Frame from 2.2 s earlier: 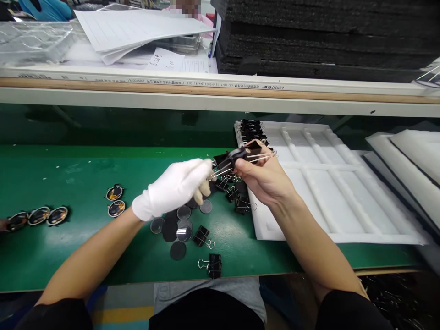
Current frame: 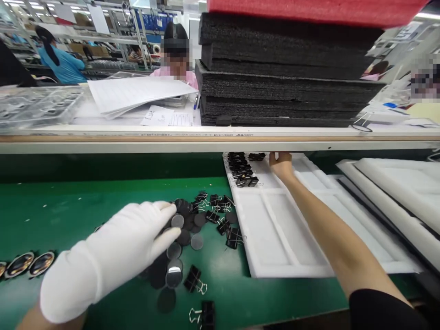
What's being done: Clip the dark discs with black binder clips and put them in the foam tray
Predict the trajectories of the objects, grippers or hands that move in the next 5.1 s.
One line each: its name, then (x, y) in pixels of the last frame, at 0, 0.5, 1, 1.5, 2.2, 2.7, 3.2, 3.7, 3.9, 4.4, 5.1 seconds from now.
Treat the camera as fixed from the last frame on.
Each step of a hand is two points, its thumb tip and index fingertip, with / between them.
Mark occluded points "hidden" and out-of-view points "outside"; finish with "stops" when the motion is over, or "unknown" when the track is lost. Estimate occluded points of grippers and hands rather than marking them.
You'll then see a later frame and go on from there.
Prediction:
black binder clip: (193, 279) (193, 279) (193, 279) (193, 279) (193, 279) (193, 279) (197, 267) (209, 204) (207, 210) (205, 224) (210, 212)
round metal-rimmed copper part: (102, 251) (102, 251) (108, 251) (113, 251) (197, 220) (205, 206) (223, 201) (210, 221) (211, 227) (218, 240) (217, 203)
dark disc: (197, 241) (197, 241) (197, 241) (197, 243) (202, 218) (207, 204) (225, 200) (211, 220) (211, 225) (218, 238) (218, 201)
left hand: (175, 229)/(176, 213) outside/(234, 311) (156, 252)/(147, 241) (121, 253)/(109, 241) (201, 218)/(205, 189) (205, 215)/(201, 197) (197, 264)/(196, 256) (194, 198)/(198, 208) (195, 217)/(183, 221) (200, 237)/(178, 239) (210, 226)/(195, 242)
right hand: (272, 153)/(268, 152) (238, 257)/(236, 251) (225, 241)/(211, 244) (203, 247)/(201, 242) (207, 224)/(201, 213) (204, 212)/(203, 201) (222, 202)/(223, 192) (209, 224)/(206, 215) (210, 230)/(206, 226) (219, 244)/(212, 236) (216, 209)/(215, 195)

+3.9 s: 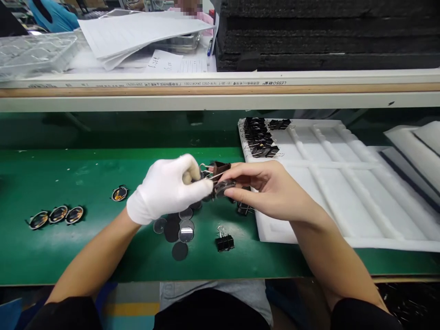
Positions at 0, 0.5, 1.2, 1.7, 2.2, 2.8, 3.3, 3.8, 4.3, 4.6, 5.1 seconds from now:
black binder clip: (220, 171) (218, 185) (223, 173) (246, 163) (233, 197) (250, 185) (264, 174) (266, 184) (244, 180) (246, 182) (250, 182)
black binder clip: (224, 243) (224, 243) (224, 243) (228, 240) (214, 167) (216, 179) (222, 181) (237, 199) (213, 180) (218, 184) (225, 184)
round metal-rimmed copper part: (224, 188) (232, 200) (232, 164) (245, 150) (221, 184) (228, 193) (248, 180) (252, 193) (228, 181) (232, 185) (237, 183)
dark disc: (224, 186) (232, 198) (233, 162) (246, 147) (222, 183) (229, 191) (249, 177) (252, 190) (228, 179) (232, 182) (237, 181)
left hand: (206, 179)/(193, 183) (211, 198)/(188, 199) (222, 189)/(206, 204) (237, 250)/(216, 233) (196, 159)/(193, 178) (215, 191)/(186, 196) (216, 195)/(191, 203) (229, 209)/(204, 215) (218, 173)/(205, 195) (222, 187)/(218, 190) (224, 189)/(226, 189)
right hand: (223, 191)/(218, 187) (232, 203)/(225, 197) (231, 170)/(229, 157) (245, 142)/(242, 147) (219, 181)/(215, 176) (224, 197)/(219, 188) (247, 182)/(241, 172) (249, 198)/(244, 190) (230, 200)/(225, 164) (228, 186)/(229, 183) (233, 190)/(233, 189)

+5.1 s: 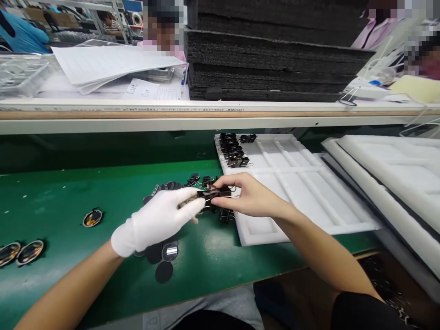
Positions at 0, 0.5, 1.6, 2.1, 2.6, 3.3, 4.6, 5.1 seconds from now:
black binder clip: (224, 192) (263, 136) (253, 144) stops
black binder clip: (203, 196) (245, 137) (244, 144) stops
round metal-rimmed copper part: (213, 194) (254, 138) (249, 144) (249, 144) (249, 144) hidden hidden hidden
dark disc: (213, 192) (254, 137) (249, 143) (249, 143) (249, 143) hidden hidden hidden
round metal-rimmed copper part: (93, 218) (93, 218) hidden (96, 220) (119, 214) (205, 166) (212, 191) (223, 195)
dark disc: hidden hidden hidden hidden (175, 217) (205, 163) (212, 190) (222, 194)
black binder clip: hidden hidden hidden hidden hidden hidden (200, 186) (212, 189)
left hand: (203, 201)/(206, 201) (195, 213)/(196, 199) (168, 200)/(167, 187) (105, 222)/(99, 205) (121, 206)/(124, 202) (209, 168)/(209, 148) (198, 170)/(186, 195) (214, 197)/(201, 210)
right hand: (210, 201)/(211, 200) (256, 139)/(259, 136) (255, 143)/(258, 134) (243, 179)/(238, 173) (182, 224)/(176, 219) (212, 169)/(214, 155) (211, 187)/(204, 189) (220, 195)/(213, 192)

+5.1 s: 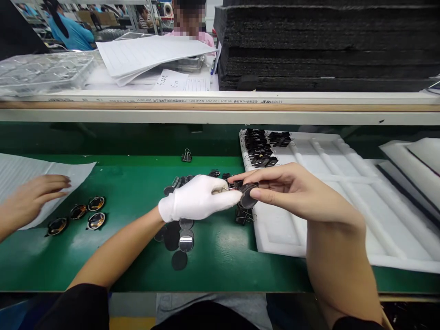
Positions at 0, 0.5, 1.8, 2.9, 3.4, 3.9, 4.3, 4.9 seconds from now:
round metal-rimmed copper part: (248, 196) (263, 152) (298, 142) (242, 186) (261, 172) (269, 181) (252, 180) (291, 158)
dark disc: (249, 195) (264, 150) (301, 140) (243, 185) (262, 171) (270, 179) (252, 177) (292, 157)
black binder clip: (235, 187) (235, 170) (292, 158) (251, 201) (269, 183) (284, 181) (294, 169) (302, 158)
black binder clip: (186, 157) (186, 157) (195, 153) (229, 168) (229, 163) (248, 181) (239, 180) (279, 160)
left hand: (237, 196)/(221, 208) (232, 177)/(219, 194) (196, 147)/(190, 148) (229, 177)/(206, 187) (223, 168)/(210, 182) (238, 188)/(220, 197) (238, 167)/(223, 203) (207, 193)/(205, 177)
right hand: (247, 196)/(238, 191) (266, 146)/(261, 149) (305, 129)/(292, 145) (234, 195)/(228, 185) (251, 171)/(245, 164) (261, 190)/(252, 181) (264, 178)/(246, 175) (280, 164)/(280, 156)

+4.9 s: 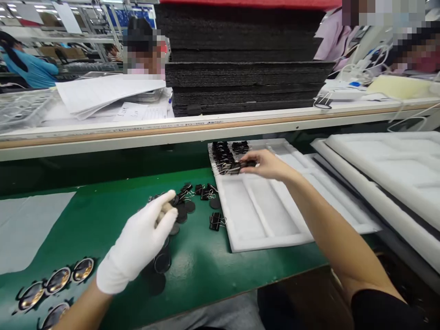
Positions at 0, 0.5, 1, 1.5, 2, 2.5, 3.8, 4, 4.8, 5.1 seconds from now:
round metal-rimmed copper part: (244, 165) (248, 151) (243, 155) (243, 155) (243, 155) (243, 155) hidden hidden hidden hidden
dark disc: (244, 164) (248, 150) (243, 154) (243, 154) (243, 154) (243, 154) (243, 154) (243, 154) hidden hidden
black binder clip: (252, 163) (252, 149) (248, 155) (248, 155) (248, 155) (248, 155) (248, 155) (248, 155) hidden hidden
black binder clip: (235, 168) (241, 153) (238, 156) (238, 156) (238, 156) (238, 156) (238, 156) (238, 156) hidden hidden
round metal-rimmed copper part: (83, 270) (83, 270) (83, 270) (83, 270) (123, 248) (130, 240) (171, 203) (173, 203) (201, 197) (214, 175)
round metal-rimmed copper part: (58, 280) (58, 280) (58, 280) (58, 280) (104, 261) hidden (113, 233) stops
round metal-rimmed copper part: (32, 296) (32, 296) (32, 296) (35, 297) hidden hidden (95, 239) stops
round metal-rimmed copper part: (55, 316) (55, 316) (55, 316) (58, 320) hidden hidden (107, 252) stops
dark disc: hidden hidden hidden hidden hidden (162, 244) (175, 198) (178, 202) (200, 197) (214, 174)
left hand: (173, 207)/(173, 193) (161, 206)/(164, 198) (153, 209)/(157, 196) (58, 321)/(48, 270) (128, 258)/(122, 230) (139, 249)/(138, 233) (167, 173)/(188, 180) (173, 183)/(187, 180) (198, 200)/(192, 207) (228, 216)/(214, 220)
right hand: (237, 171)/(238, 164) (245, 154)/(245, 150) (249, 151)/(251, 143) (227, 231)/(220, 227) (219, 228)/(218, 227) (171, 248)/(169, 242) (186, 208)/(172, 207) (180, 206)/(185, 189) (206, 199)/(196, 196) (216, 177)/(209, 159)

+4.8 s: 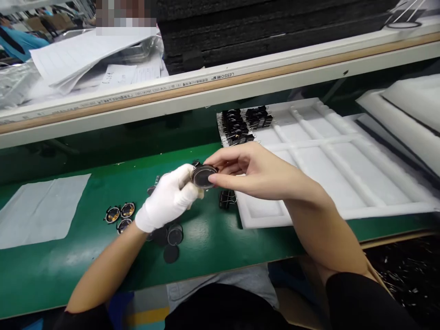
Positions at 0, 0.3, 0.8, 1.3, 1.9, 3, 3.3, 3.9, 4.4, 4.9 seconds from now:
round metal-rimmed copper part: (204, 177) (220, 148) (218, 147) (182, 176) (181, 183) (205, 147) (254, 116) (231, 131) (183, 176) (184, 189)
dark disc: (205, 175) (220, 147) (223, 145) (195, 173) (195, 180) (212, 145) (256, 115) (230, 131) (193, 173) (196, 184)
black binder clip: (225, 199) (225, 201) (225, 204) (191, 167) (197, 172) (205, 153) (252, 137) (234, 154) (207, 190) (210, 197)
black binder clip: hidden hidden hidden hidden hidden hidden (195, 168) (194, 160) (186, 181) (186, 186)
left hand: (203, 179)/(198, 186) (239, 194)/(224, 198) (220, 203)/(217, 203) (172, 154)/(179, 181) (189, 185)/(167, 200) (188, 174)/(197, 180) (200, 163)/(186, 168) (193, 160)/(180, 167) (169, 165)/(172, 196) (190, 192)/(160, 203)
right hand: (210, 179)/(199, 175) (223, 150)/(213, 127) (217, 142)/(220, 143) (193, 171)/(193, 169) (195, 179)/(195, 174) (206, 143)/(212, 143) (259, 95)/(247, 119) (230, 124)/(226, 135) (189, 171)/(185, 182) (190, 184)/(184, 188)

